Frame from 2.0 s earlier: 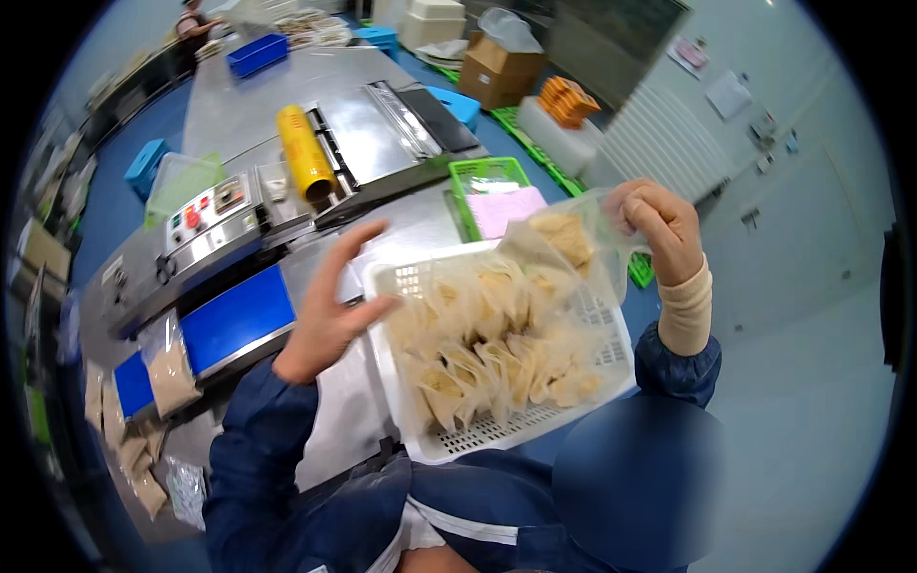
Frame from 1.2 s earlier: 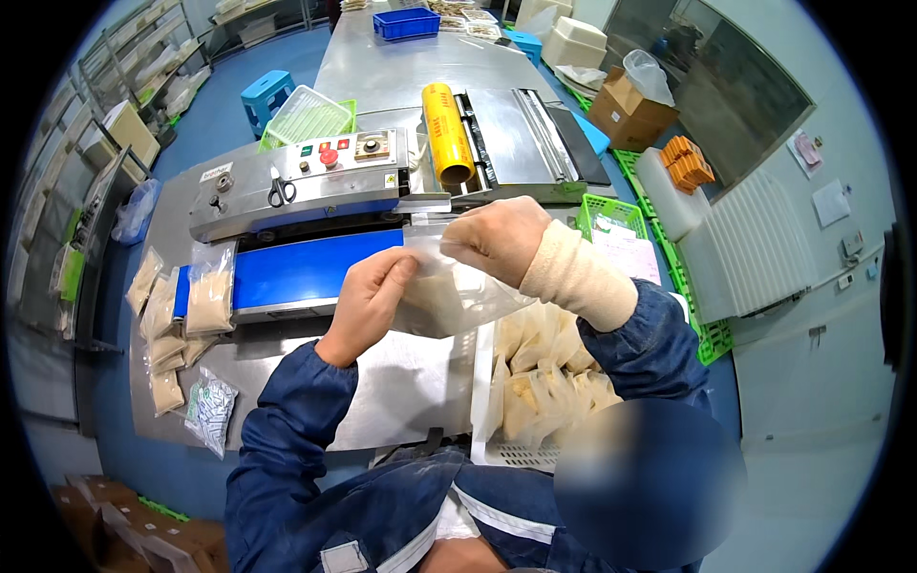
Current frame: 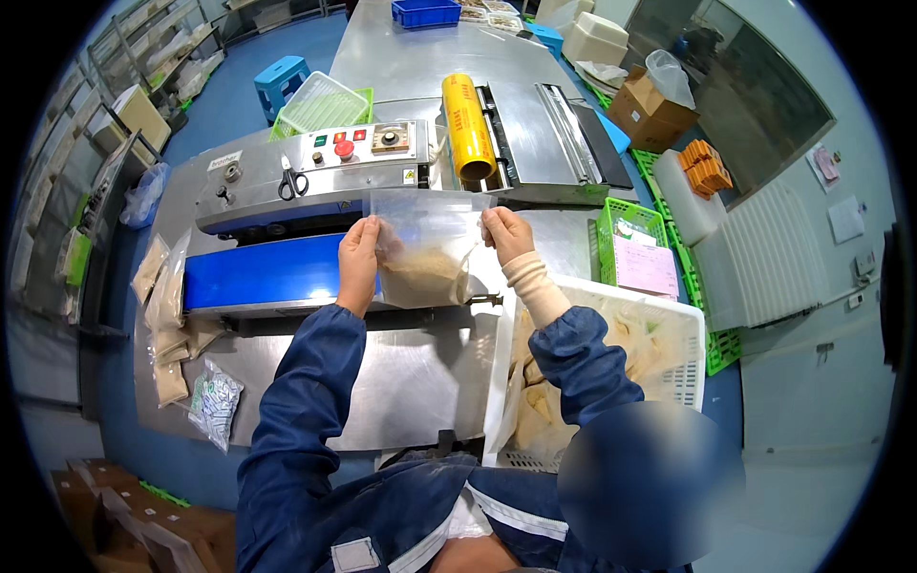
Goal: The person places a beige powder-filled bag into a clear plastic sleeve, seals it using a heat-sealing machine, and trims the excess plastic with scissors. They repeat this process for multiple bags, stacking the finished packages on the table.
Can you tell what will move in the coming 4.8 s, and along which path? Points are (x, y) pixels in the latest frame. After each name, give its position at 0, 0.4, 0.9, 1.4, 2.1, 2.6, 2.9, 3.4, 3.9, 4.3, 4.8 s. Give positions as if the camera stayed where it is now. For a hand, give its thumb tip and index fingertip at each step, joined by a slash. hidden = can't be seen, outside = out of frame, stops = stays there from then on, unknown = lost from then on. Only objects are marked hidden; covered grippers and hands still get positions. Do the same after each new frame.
clear bag of beige powder: (427, 255) (437, 264) (453, 260) (437, 257) (391, 262) (191, 277) stops
clear bag of beige powder: (651, 447) (651, 447) (651, 447) (651, 447) (651, 447) (651, 447) (651, 447) (649, 455) (669, 477) (661, 447) (441, 278)
left hand: (373, 218)/(387, 230) (401, 222)/(410, 230) (422, 215)/(429, 221) (400, 215)/(406, 222) (350, 219)/(356, 224) (301, 246)/(297, 234) (332, 315)/(337, 303) (460, 331)/(473, 327) (541, 406)/(555, 386) (607, 468)/(646, 425) (365, 276)/(389, 267)
right hand: (487, 211)/(482, 227) (493, 221)/(492, 235) (506, 221)/(506, 238) (481, 211)/(485, 224) (430, 207)/(434, 221) (476, 203)/(474, 207) (726, 322)/(722, 322) (675, 472)/(677, 455) (697, 472)/(695, 468) (747, 415)/(736, 405) (525, 251)/(479, 244)

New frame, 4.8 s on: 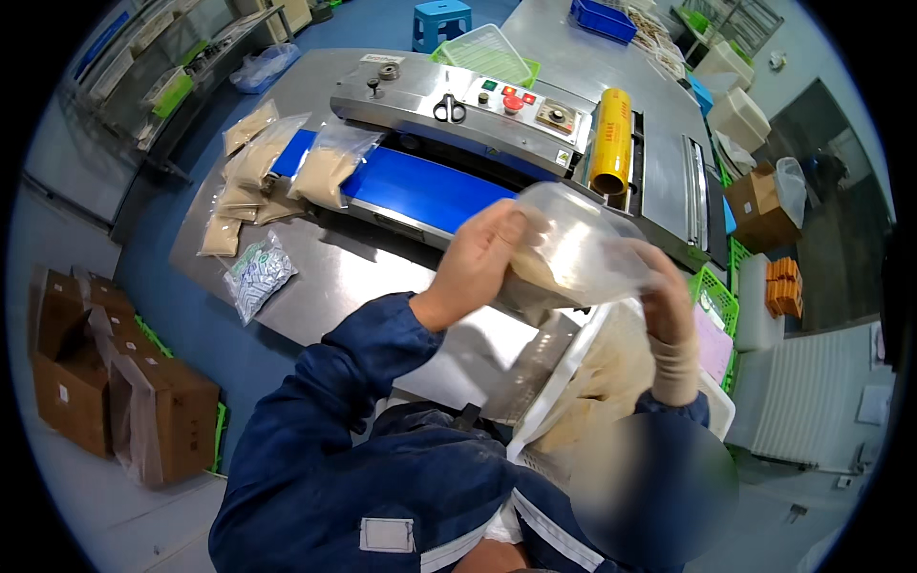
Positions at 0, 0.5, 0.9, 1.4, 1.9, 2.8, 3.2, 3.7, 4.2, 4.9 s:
clear bag of beige powder: (330, 166) (330, 166) (330, 166) (330, 166) (330, 166) (330, 166) (330, 166) (264, 200) (261, 174) (306, 109)
clear bag of beige powder: (566, 258) (521, 239) (526, 248) (546, 270) (539, 260) (486, 244) (256, 155) stops
clear bag of beige powder: (258, 158) (258, 158) (258, 158) (258, 158) (258, 158) (258, 158) (258, 158) (258, 158) (260, 139) (322, 94)
left hand: (521, 220)/(540, 223) (503, 189)/(514, 195) (512, 188)/(522, 196) (545, 201)/(550, 210) (531, 187)/(537, 195) (468, 166)/(472, 171) (287, 217)/(280, 216) (265, 225)/(257, 251) (252, 205)/(235, 230) (268, 113)/(252, 111)
right hand: (661, 270)/(619, 245) (594, 224)/(578, 229) (600, 237)/(587, 243) (611, 243)/(604, 258) (604, 223)/(597, 236) (552, 186)/(555, 203) (602, 331)/(606, 320) (607, 347)/(620, 333) (605, 340)/(623, 329) (617, 362)/(626, 348)

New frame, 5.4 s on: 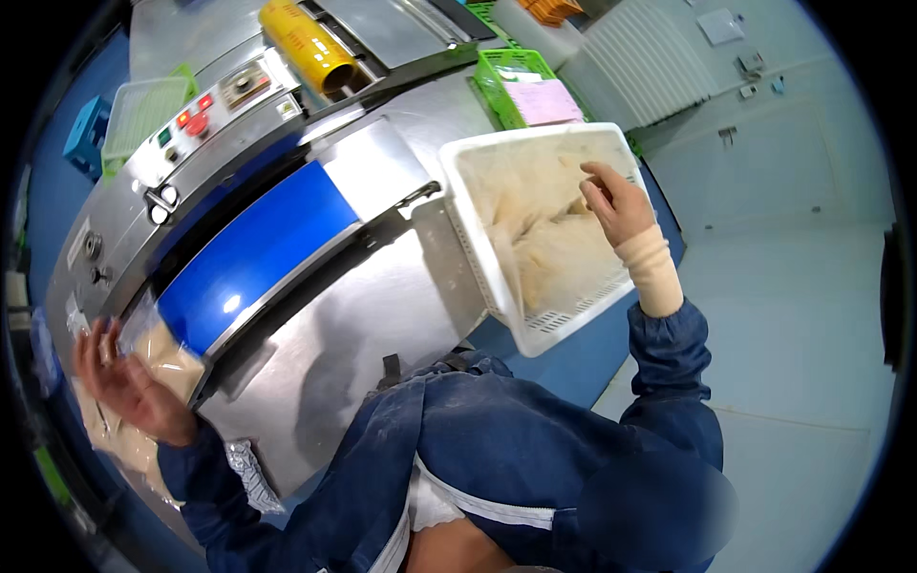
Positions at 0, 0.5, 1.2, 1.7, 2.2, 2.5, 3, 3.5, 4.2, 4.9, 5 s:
clear bag of beige powder: hidden (615, 233) (658, 221) (671, 213) (380, 186) (331, 190) (351, 186) (380, 182) (361, 186) (319, 215) (311, 221)
left hand: (125, 353)/(93, 333) (543, 268)/(554, 252) (571, 241)/(583, 226) (610, 168)/(584, 96) (310, 182)/(331, 165) (261, 182)/(290, 168) (274, 175)/(292, 172) (316, 156)/(332, 160) (294, 163)/(307, 163) (248, 199)/(259, 201) (238, 206)/(251, 207)
right hand: (588, 188)/(588, 172) (652, 274)/(658, 262) (675, 223)/(675, 216) (703, 173)/(697, 166) (427, 123)/(415, 120) (388, 143)/(373, 140) (389, 121)/(385, 132) (414, 118)/(411, 129) (381, 119)/(383, 128) (326, 141)/(336, 155) (319, 148)/(328, 161)

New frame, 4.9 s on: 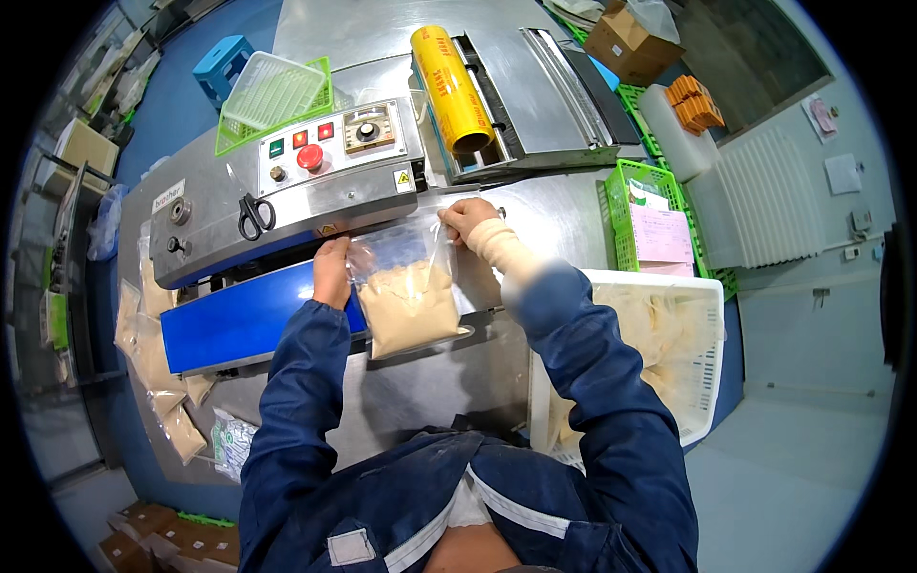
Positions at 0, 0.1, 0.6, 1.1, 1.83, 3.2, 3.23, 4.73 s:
clear bag of beige powder: (407, 291) (398, 293) (175, 384) stops
clear bag of beige powder: (680, 339) (680, 339) (680, 339) (680, 339) (726, 325) (463, 364) (461, 360) (443, 285)
left hand: (346, 237)/(357, 244) (335, 239)/(347, 246) (271, 301)/(263, 286) (370, 332)/(378, 315) (469, 393)/(478, 377) (427, 337)/(441, 334) (424, 330)/(437, 328) (387, 226)/(394, 234)
right hand: (441, 212)/(446, 228) (432, 215)/(437, 231) (589, 233)/(579, 236) (704, 364)/(703, 362) (745, 316)/(741, 312) (511, 302)/(502, 302) (512, 297)/(502, 297) (483, 204)/(487, 214)

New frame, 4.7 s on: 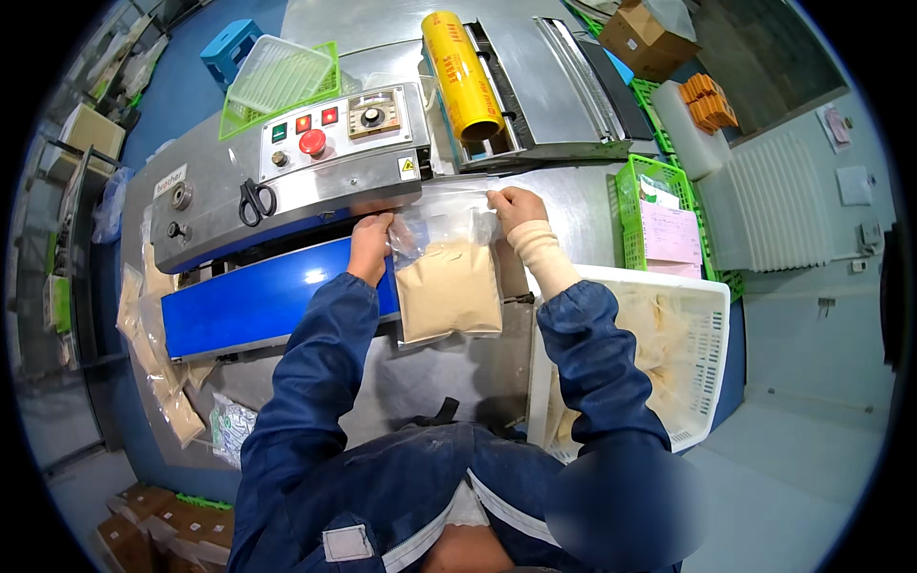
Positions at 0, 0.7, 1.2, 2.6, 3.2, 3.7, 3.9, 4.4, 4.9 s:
clear bag of beige powder: (149, 351) (149, 351) (149, 351) (119, 310) hidden hidden hidden hidden hidden
clear bag of beige powder: (447, 275) (387, 288) (221, 353) (221, 353) (221, 353) (221, 353) hidden hidden hidden
clear bag of beige powder: hidden hidden hidden hidden (665, 414) (662, 385) (678, 394) (721, 482) (548, 391)
left hand: (392, 213)/(399, 221) (330, 234)/(338, 232) (195, 372)/(175, 392) (118, 247)/(100, 243) (538, 389)/(563, 376) (640, 431)/(660, 425) (644, 432)/(663, 426) (668, 461)/(696, 420) (464, 387)/(490, 375)
right hand: (491, 194)/(495, 204) (436, 199)/(450, 212) (503, 255)/(498, 254) (524, 366)/(519, 356) (691, 443)/(693, 434) (669, 407)/(671, 398) (701, 407)/(697, 401) (760, 474)/(762, 458) (637, 348)/(615, 338)

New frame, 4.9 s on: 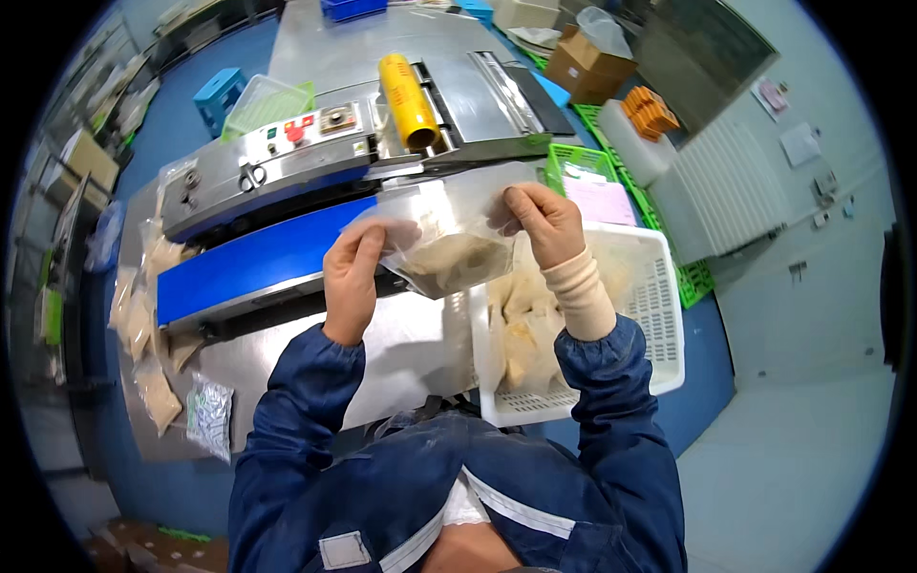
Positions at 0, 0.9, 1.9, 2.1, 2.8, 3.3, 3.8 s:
clear bag of beige powder: (447, 241) (412, 245) (381, 237) (369, 239) (314, 243) stops
left hand: (378, 231)/(399, 229) (370, 192)/(379, 202) (339, 199)/(345, 206) (325, 203)/(331, 209) (254, 243)/(252, 238) (285, 252)/(292, 238) (419, 279)/(432, 271)
right hand: (509, 196)/(496, 202) (453, 191)/(450, 203) (415, 185)/(416, 198) (399, 186)/(401, 199) (400, 180)/(401, 192) (649, 341)/(646, 338) (606, 370)/(607, 365)

